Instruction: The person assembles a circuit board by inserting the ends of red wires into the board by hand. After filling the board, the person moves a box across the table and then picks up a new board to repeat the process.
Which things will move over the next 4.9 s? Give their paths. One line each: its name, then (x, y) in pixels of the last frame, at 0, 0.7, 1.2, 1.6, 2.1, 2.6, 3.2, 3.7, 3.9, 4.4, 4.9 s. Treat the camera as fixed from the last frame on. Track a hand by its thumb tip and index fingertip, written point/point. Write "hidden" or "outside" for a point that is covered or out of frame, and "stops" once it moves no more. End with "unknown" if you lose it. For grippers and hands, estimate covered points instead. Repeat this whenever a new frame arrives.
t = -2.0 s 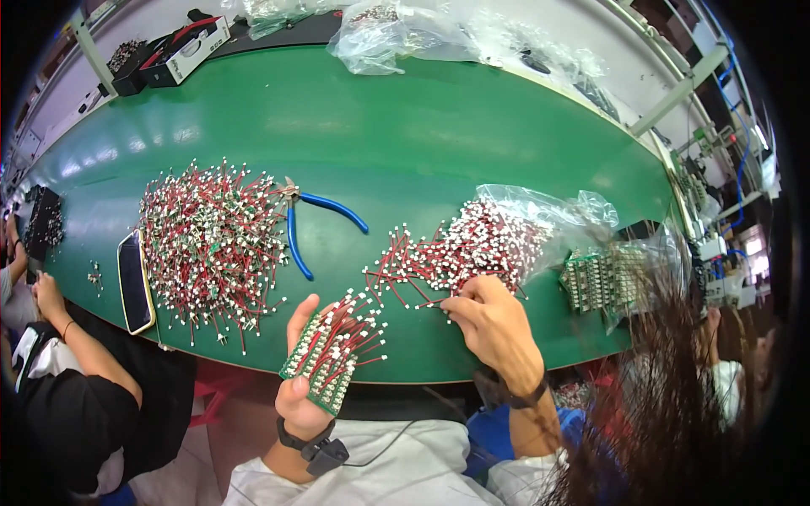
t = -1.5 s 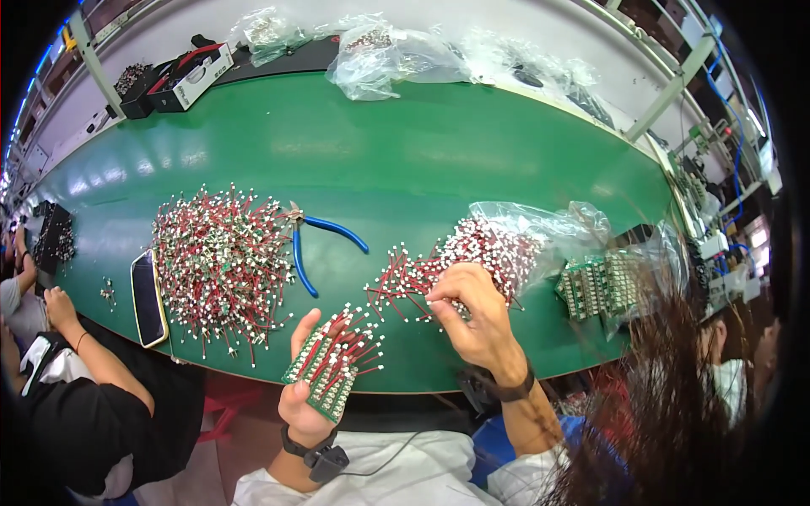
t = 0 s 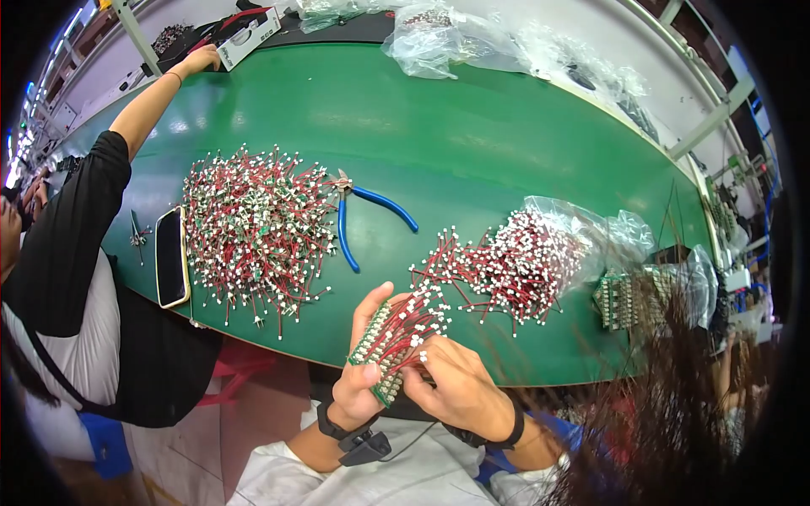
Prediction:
green circuit board with red wires: (382, 348) (380, 348) (385, 349) (387, 345) (374, 350) (357, 349) (380, 351) (385, 350) (383, 351) (382, 352) (357, 350)
red wire with white connectors: hidden hidden hidden hidden hidden (463, 296) (408, 364) (410, 369) (401, 374) (404, 373) hidden
left hand: (378, 369)/(385, 284) (376, 365)/(384, 283) (389, 372)/(388, 282) (390, 369)/(394, 283) (369, 368)/(376, 283) (344, 361)/(352, 280) (382, 372)/(378, 286) (393, 377)/(386, 287) (392, 379)/(388, 289) (379, 375)/(378, 288) (345, 366)/(356, 286)
right hand: (408, 372)/(409, 364) (414, 369)/(409, 366) (411, 375)/(412, 369) (414, 375)/(408, 370) (431, 353)/(428, 341) (472, 300)/(476, 297) (404, 377)/(399, 367) (405, 380)/(407, 368) (406, 382)/(403, 373) (405, 373)/(405, 373) (479, 321)/(475, 315)

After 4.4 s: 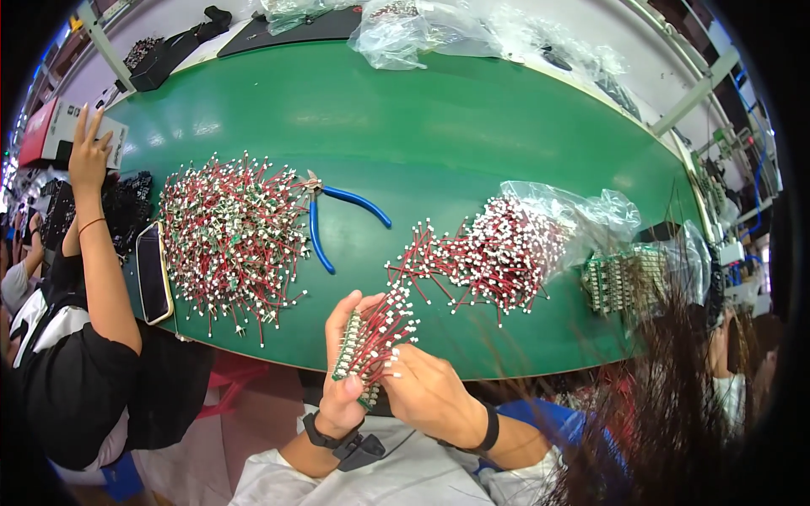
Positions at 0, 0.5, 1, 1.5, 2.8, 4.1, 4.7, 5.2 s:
green circuit board with red wires: (358, 354) (334, 354) (346, 366) (325, 367) (372, 352) (408, 350) (393, 336) (389, 341)
red, white and black cardboard box: (71, 139) (71, 139) (71, 139) (364, 182) (756, 348) (693, 278) stops
red wire with white connectors: hidden (446, 290) (444, 296) hidden hidden hidden (433, 366) (411, 363)
left hand: (354, 379)/(352, 289) (321, 372)/(329, 289) (333, 381)/(347, 301) (253, 231)/(278, 199) (375, 329)/(388, 300) (378, 356)/(404, 290) (373, 344)/(407, 268) (382, 362)/(399, 278)
right hand: (387, 373)/(385, 373) (461, 314)/(456, 308) (458, 307)/(459, 301) (396, 314)/(395, 299) (744, 400)/(745, 397) (555, 334)/(561, 332) (447, 372)/(444, 367) (407, 374)/(411, 367)

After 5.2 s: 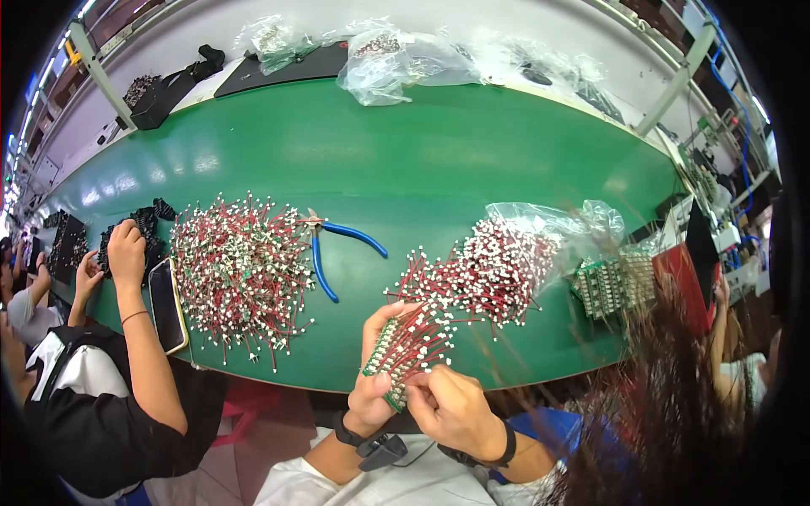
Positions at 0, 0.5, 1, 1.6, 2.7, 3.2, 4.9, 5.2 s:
green circuit board with red wires: (391, 358) (404, 358) (392, 363) (333, 368) (369, 369) (358, 371) (346, 369) (347, 369)
red wire with white connectors: hidden hidden hidden (438, 309) (398, 381) (386, 385) (373, 397) (370, 388)
left hand: (385, 376)/(398, 302) (414, 384)/(410, 307) (394, 387)/(398, 312) (304, 373)/(324, 312) (382, 397)/(363, 316) (367, 402)/(355, 321) (349, 391)/(337, 314) (358, 392)/(347, 317)
right hand: (410, 389)/(413, 381) (419, 399)/(420, 392) (409, 398)/(412, 392) (449, 313)/(447, 309) (393, 407)/(392, 403) (383, 406)/(378, 402) (380, 407)/(380, 400) (386, 411)/(375, 407)

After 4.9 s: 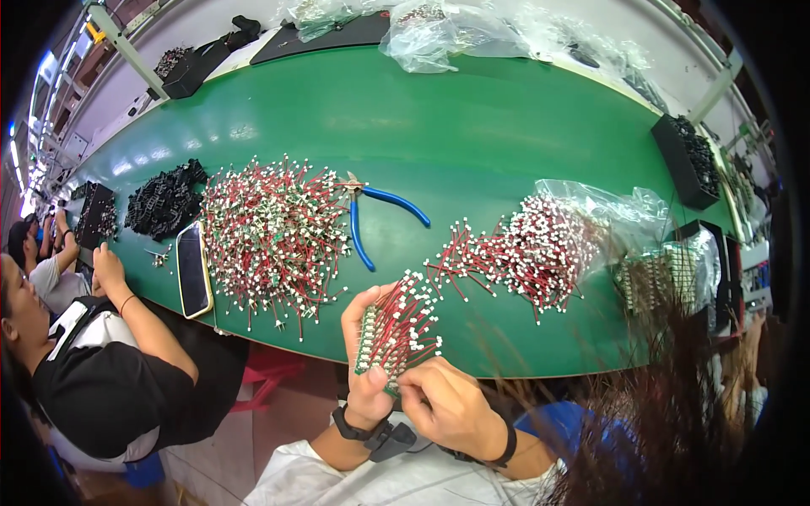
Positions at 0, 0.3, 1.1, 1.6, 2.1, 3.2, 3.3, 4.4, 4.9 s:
green circuit board with red wires: (378, 344) (379, 344) (357, 353) (352, 346) (359, 343) (391, 342) stops
red wire with white connectors: hidden hidden hidden hidden (483, 263) (435, 349) (436, 348) (434, 355) (436, 356)
left hand: (379, 369)/(373, 285) (388, 370)/(383, 288) (307, 341)/(346, 287) (303, 343)/(348, 285) (302, 336)/(353, 284) (344, 328)/(394, 277) (341, 328)/(395, 278) (350, 333)/(401, 283) (358, 338)/(406, 286)
right hand: (409, 387)/(410, 380) (414, 391)/(404, 386) (496, 285)/(493, 277) (468, 279)/(473, 266) (499, 271)/(497, 262) (443, 352)/(450, 348) (443, 348)/(449, 344) (443, 358)/(444, 345) (441, 359)/(446, 348)

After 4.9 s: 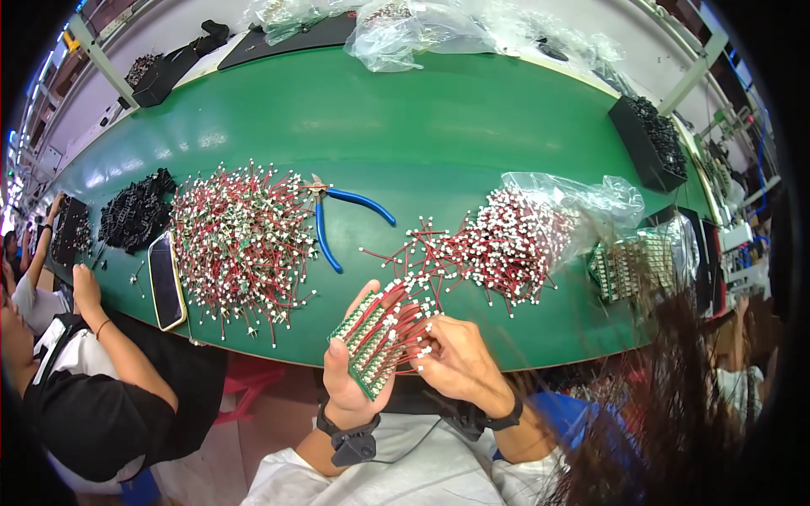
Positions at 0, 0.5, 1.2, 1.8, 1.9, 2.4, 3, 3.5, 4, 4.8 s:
green circuit board with red wires: (367, 345) (371, 345) (382, 343) (376, 347) (375, 346) (366, 349) (360, 351) (370, 347) (370, 350) (342, 350)
left hand: (327, 340)/(374, 284) (327, 336)/(379, 284) (341, 335)/(386, 284) (334, 337)/(382, 287) (333, 337)/(383, 287) (320, 334)/(377, 287) (313, 339)/(377, 286) (327, 334)/(384, 285) (331, 342)/(382, 289) (266, 337)/(348, 282)
right hand: (414, 356)/(419, 345) (422, 353)/(420, 341) (422, 354)/(421, 340) (428, 356)/(414, 337) (430, 356)/(414, 336) (427, 354)/(421, 342) (423, 356)/(415, 342) (425, 356)/(420, 343) (433, 359)/(419, 341) (459, 297)/(456, 288)

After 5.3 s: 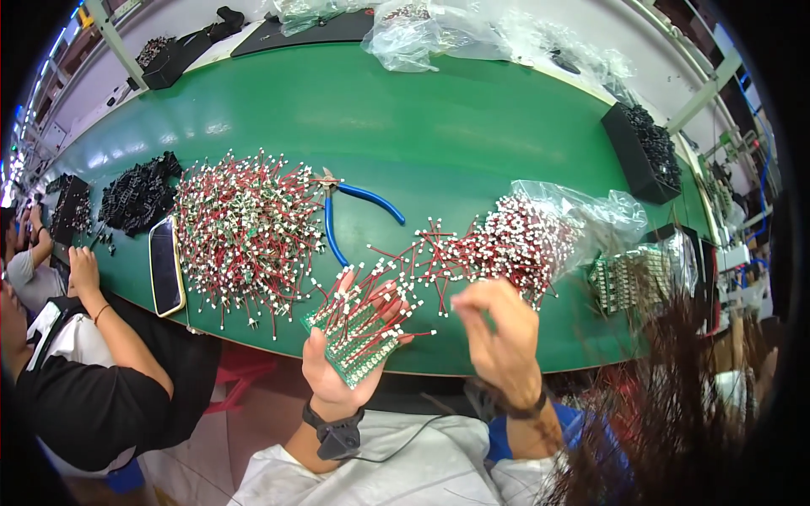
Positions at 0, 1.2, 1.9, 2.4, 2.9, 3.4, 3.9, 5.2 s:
green circuit board with red wires: (351, 338) (389, 339) (369, 344) (348, 339) (346, 341) (345, 340) (357, 329) (381, 326)
red wire with white connectors: (452, 304) (423, 350) (407, 370) hidden hidden hidden hidden hidden
red wire with white connectors: hidden hidden hidden hidden (463, 252) (465, 265) (427, 315) (411, 326)
left hand: (309, 326)/(356, 272) (364, 340)/(387, 271) (333, 351)/(370, 280) (296, 328)/(347, 274) (287, 323)/(344, 276) (289, 326)/(342, 276) (295, 311)/(349, 264) (339, 331)/(376, 260)
right hand: (458, 306)/(458, 300) (423, 355)/(419, 350) (424, 360)/(413, 349) (466, 295)/(471, 280) (476, 253)/(477, 247) (472, 258)/(473, 251) (445, 307)/(449, 302) (422, 340)/(416, 327)

